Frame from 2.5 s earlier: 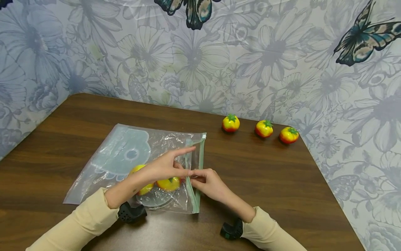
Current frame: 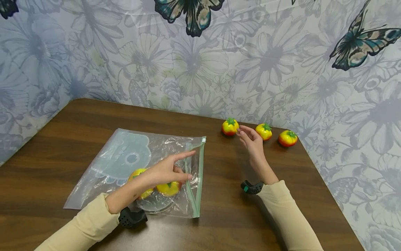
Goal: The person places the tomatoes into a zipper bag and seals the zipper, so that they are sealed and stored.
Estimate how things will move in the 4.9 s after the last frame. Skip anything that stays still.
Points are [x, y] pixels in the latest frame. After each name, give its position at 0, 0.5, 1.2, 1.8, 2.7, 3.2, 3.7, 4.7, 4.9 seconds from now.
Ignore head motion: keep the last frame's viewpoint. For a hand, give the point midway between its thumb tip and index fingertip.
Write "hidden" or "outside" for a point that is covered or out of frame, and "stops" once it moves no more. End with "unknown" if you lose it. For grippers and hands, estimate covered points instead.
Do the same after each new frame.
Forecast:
yellow-red tomato: [230, 128] [230, 128] [230, 128] [231, 127] [232, 128] [232, 131] [230, 137] [207, 168] [204, 170]
right hand: [241, 129] [240, 120] [234, 122] [232, 125] [233, 126] [234, 128] [232, 135] [209, 165] [205, 167]

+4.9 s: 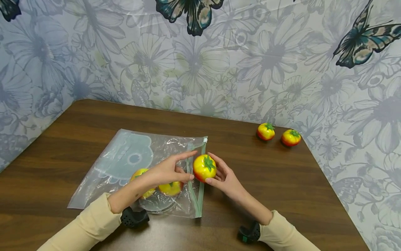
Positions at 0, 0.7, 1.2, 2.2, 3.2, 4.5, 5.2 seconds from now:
yellow-red tomato: [204, 168] [200, 175] [198, 175] [190, 178] [177, 188] [172, 172] [172, 172]
right hand: [207, 166] [200, 174] [199, 175] [198, 178] [192, 187] [187, 183] [189, 180]

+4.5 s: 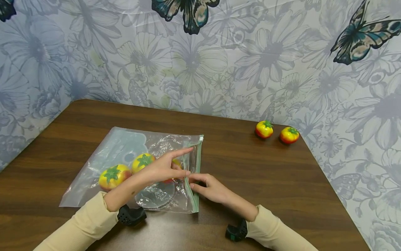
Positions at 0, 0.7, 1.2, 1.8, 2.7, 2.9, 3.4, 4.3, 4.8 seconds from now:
yellow-red tomato: [264, 130] [264, 130] [264, 130] [264, 130] [264, 130] [264, 130] [263, 129] [263, 129] [255, 129]
right hand: [186, 183] [188, 180] [206, 169] [243, 151] [269, 127] [270, 126] [265, 127] [266, 127] [257, 126]

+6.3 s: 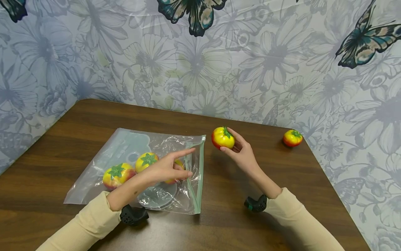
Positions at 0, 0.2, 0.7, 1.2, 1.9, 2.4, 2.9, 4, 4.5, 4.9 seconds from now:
yellow-red tomato: [222, 139] [219, 145] [206, 160] [200, 166] [198, 172] [197, 174] [197, 175] [185, 172] [182, 173] [179, 174]
right hand: [224, 138] [221, 145] [207, 161] [200, 167] [196, 173] [198, 175] [204, 175] [191, 172] [193, 175] [192, 179]

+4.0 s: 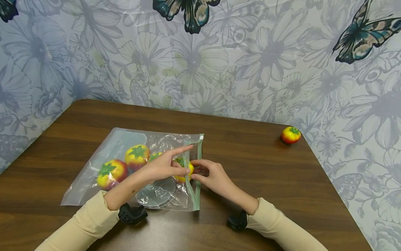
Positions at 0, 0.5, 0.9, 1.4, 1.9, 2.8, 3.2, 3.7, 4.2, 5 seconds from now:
yellow-red tomato: [183, 171] [180, 172] [177, 173] [174, 174] [167, 178] stops
right hand: [189, 171] [191, 174] [190, 178] [187, 178] [184, 180] [197, 170] [217, 165] [252, 156] [275, 150] [298, 130]

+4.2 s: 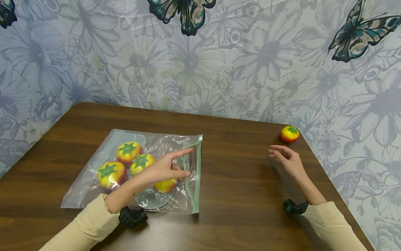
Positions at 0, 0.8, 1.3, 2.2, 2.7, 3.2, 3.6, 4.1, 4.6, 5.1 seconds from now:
yellow-red tomato: [289, 134] [289, 134] [290, 134] [288, 134] [276, 137] [262, 139] [249, 143] [227, 149] [208, 159] [197, 165]
right hand: [274, 150] [297, 129] [298, 130] [289, 133] [279, 135] [266, 137] [251, 141] [230, 148] [210, 158] [199, 165]

